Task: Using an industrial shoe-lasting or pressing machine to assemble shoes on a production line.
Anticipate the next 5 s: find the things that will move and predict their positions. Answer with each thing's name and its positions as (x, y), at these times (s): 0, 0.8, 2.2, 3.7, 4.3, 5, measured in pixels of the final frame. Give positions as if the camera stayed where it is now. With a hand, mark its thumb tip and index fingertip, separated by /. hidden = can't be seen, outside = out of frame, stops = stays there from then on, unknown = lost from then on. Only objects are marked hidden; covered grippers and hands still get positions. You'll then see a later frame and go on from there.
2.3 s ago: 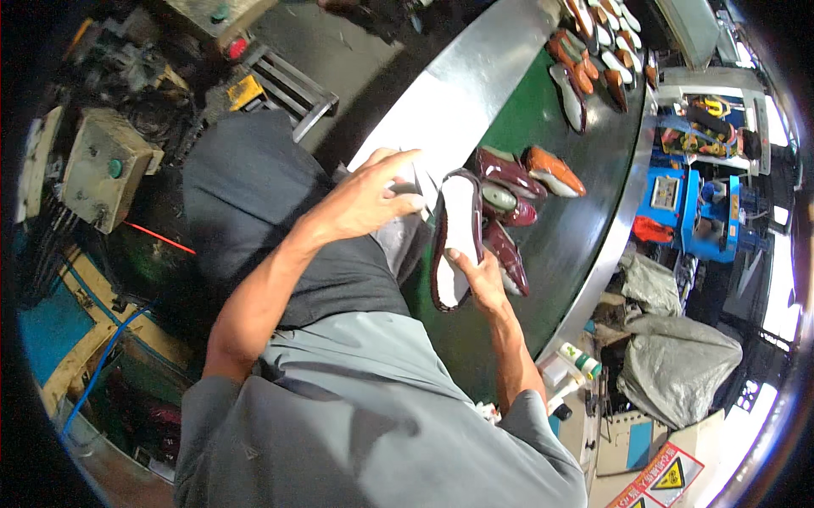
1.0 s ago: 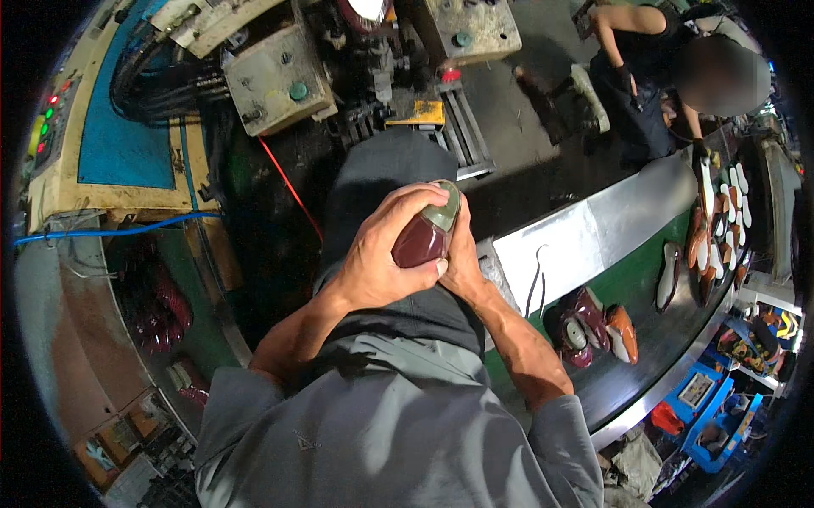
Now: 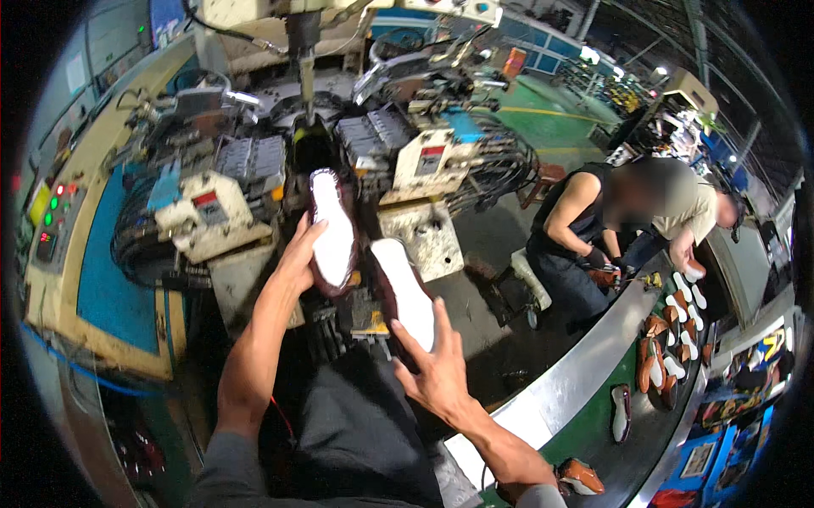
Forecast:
maroon shoe with white insole: (332, 231) (246, 403) (309, 336) outside hidden hidden
maroon shoe with white insole: (404, 298) (333, 217) (326, 164) hidden hidden hidden
left hand: (324, 220)/(323, 206) (214, 407)/(242, 394) (306, 363)/(308, 341) outside/(185, 507) (187, 466)/(180, 458) (451, 469)/(464, 460)
right hand: (400, 362)/(394, 324) (329, 279)/(319, 240) (298, 194)/(298, 153) (362, 370)/(363, 365) (556, 436)/(554, 433) outside

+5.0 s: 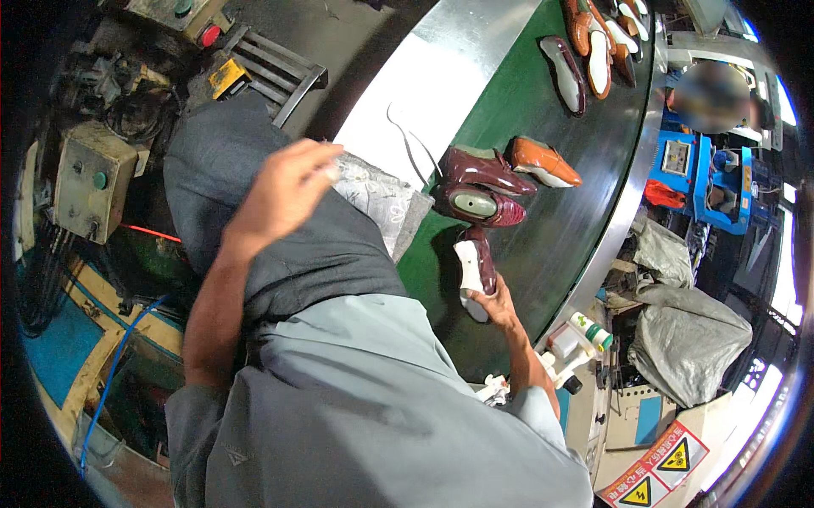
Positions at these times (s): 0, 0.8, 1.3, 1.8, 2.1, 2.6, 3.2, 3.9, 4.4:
maroon shoe with white insole: hidden hidden hidden (76, 73) (76, 73) (76, 73) (79, 197) (131, 230) (127, 193)
maroon shoe with white insole: (476, 272) (183, 213) (200, 238) (192, 186) (216, 176) (185, 124) hidden hidden hidden
left hand: (328, 172)/(342, 150) (169, 216)/(138, 196) (225, 265)/(168, 216) (159, 159)/(163, 147) (181, 155)/(186, 144) (81, 148)/(83, 139) (54, 244)/(69, 195) (101, 258)/(117, 222) (95, 219)/(112, 192)
right hand: (467, 291)/(484, 268) (249, 227)/(234, 157) (241, 225)/(223, 158) (270, 219)/(204, 198) (294, 206)/(236, 211) (260, 174)/(215, 155) unknown

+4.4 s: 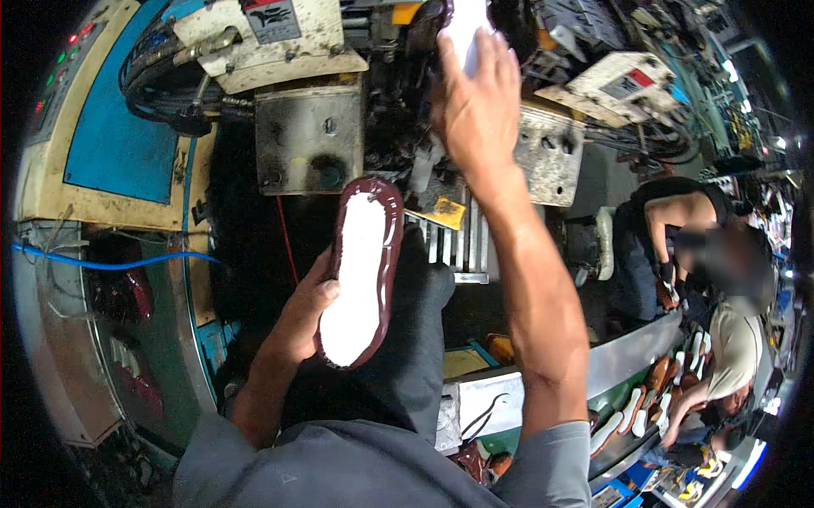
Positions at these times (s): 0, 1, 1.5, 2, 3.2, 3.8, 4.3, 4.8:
maroon shoe with white insole: (360, 272) (358, 285) (330, 347) (388, 365) (384, 368) (233, 352) (174, 363) hidden
maroon shoe with white insole: (467, 32) (489, 174) stops
metal lasting pliers: (485, 414) (485, 414) (487, 406) (490, 400) (424, 342) (486, 331) (542, 339) (500, 404)
left hand: (339, 288)/(350, 244) (352, 323)/(318, 254) (325, 401)/(290, 349) (378, 396)/(371, 344) (379, 400)/(370, 347) (230, 374)/(198, 343) (191, 384)/(175, 365) (171, 355)/(165, 347)
right hand: (448, 81)/(444, 30) (355, 211)/(371, 189) (323, 335)/(330, 286) (474, 399)/(501, 401) (436, 356)/(448, 348) (479, 338)/(477, 334) (530, 328)/(528, 332) (504, 397)/(503, 399)

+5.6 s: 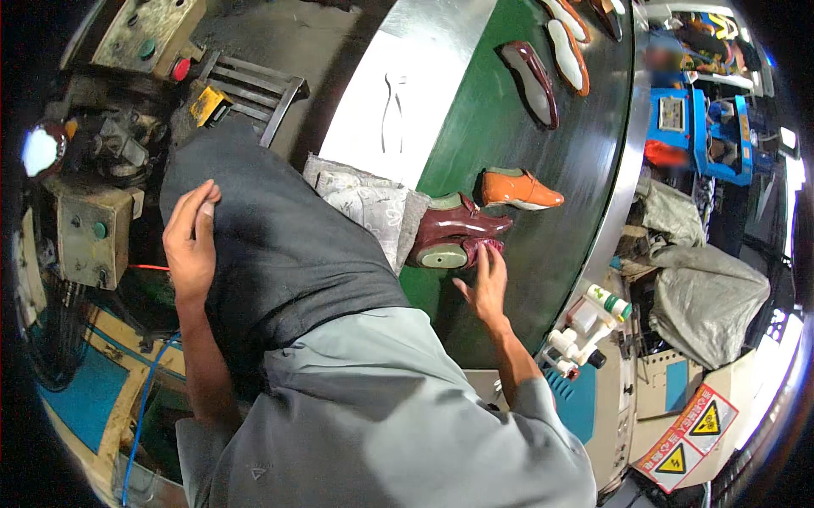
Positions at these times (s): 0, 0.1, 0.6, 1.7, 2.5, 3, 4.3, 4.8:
maroon shoe with white insole: (455, 254) (458, 253) (484, 145) (207, 263) (188, 273) (149, 317) (155, 215) (81, 126)
left hand: (206, 205)/(211, 186) (217, 210)/(222, 193) (252, 186)/(256, 162) (193, 210)/(184, 181) (191, 222)/(183, 193) (246, 312)/(146, 244) (164, 188)/(169, 184) (46, 175)/(57, 158)
right hand: (460, 283)/(484, 249) (450, 272)/(473, 237) (479, 141)/(485, 145) (222, 217)/(212, 161) (257, 256)/(256, 194) (254, 265)/(226, 183) (269, 230)/(221, 227) (214, 147)/(168, 130)

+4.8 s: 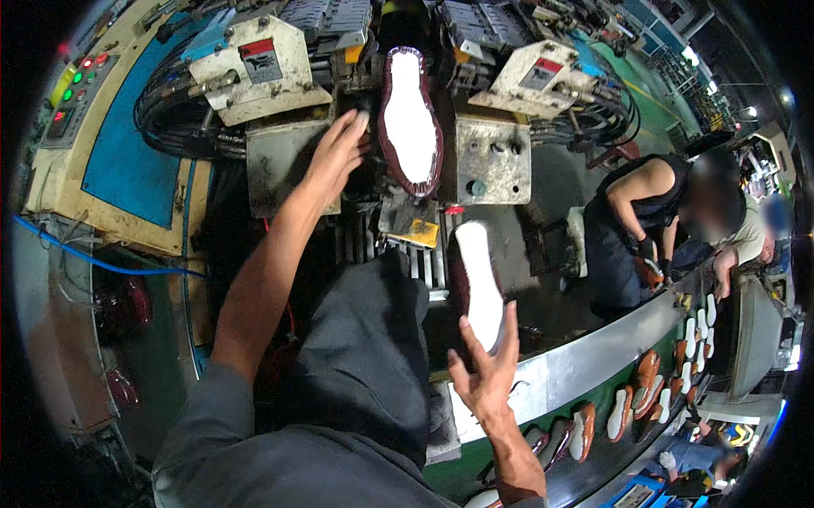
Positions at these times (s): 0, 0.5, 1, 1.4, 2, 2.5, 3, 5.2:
maroon shoe with white insole: (410, 121) (308, 223) (280, 311) (304, 320) (334, 285) (348, 282) (332, 320) hidden
maroon shoe with white insole: (478, 290) (421, 73) (385, 84) (382, 90) (372, 71) (365, 55) stops
left hand: (364, 125)/(371, 124) (263, 195)/(321, 185) (240, 294)/(293, 293) (275, 303)/(315, 300) (311, 252)/(338, 251) (323, 253)/(344, 245) (320, 367)/(289, 305) (360, 400)/(382, 386)
right hand: (451, 355)/(456, 321) (411, 170)/(416, 122) (379, 166)/(388, 117) (370, 164)/(380, 116) (363, 89)/(377, 51) (356, 200)/(377, 168) (318, 277)/(334, 237) outside

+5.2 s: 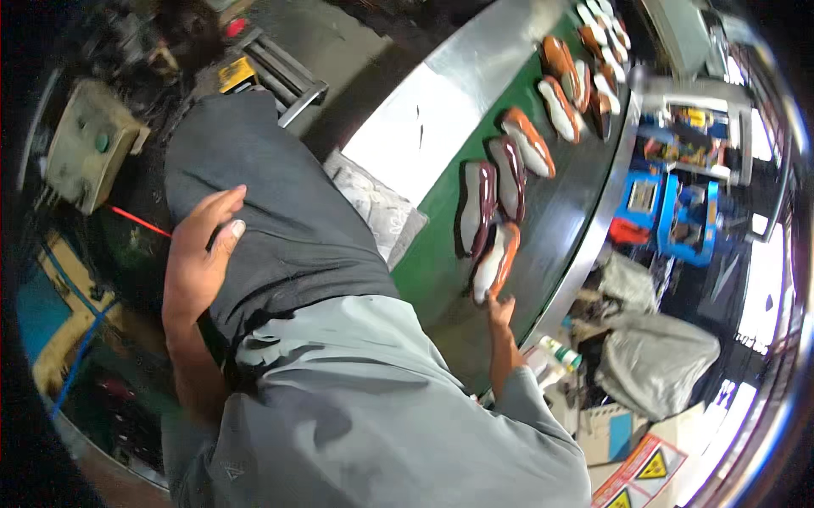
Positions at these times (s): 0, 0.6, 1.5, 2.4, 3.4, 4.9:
orange shoe with white insole: (496, 263) (476, 199) (228, 186) (221, 140) outside hidden
left hand: (233, 231)/(237, 194) (429, 153)/(445, 111) (240, 214)/(197, 149) (195, 113)/(185, 101) unknown
right hand: (478, 291)/(499, 292) (469, 214)/(477, 204) (245, 198)/(239, 135) (278, 196)/(225, 163) (243, 59)/(197, 23) unknown

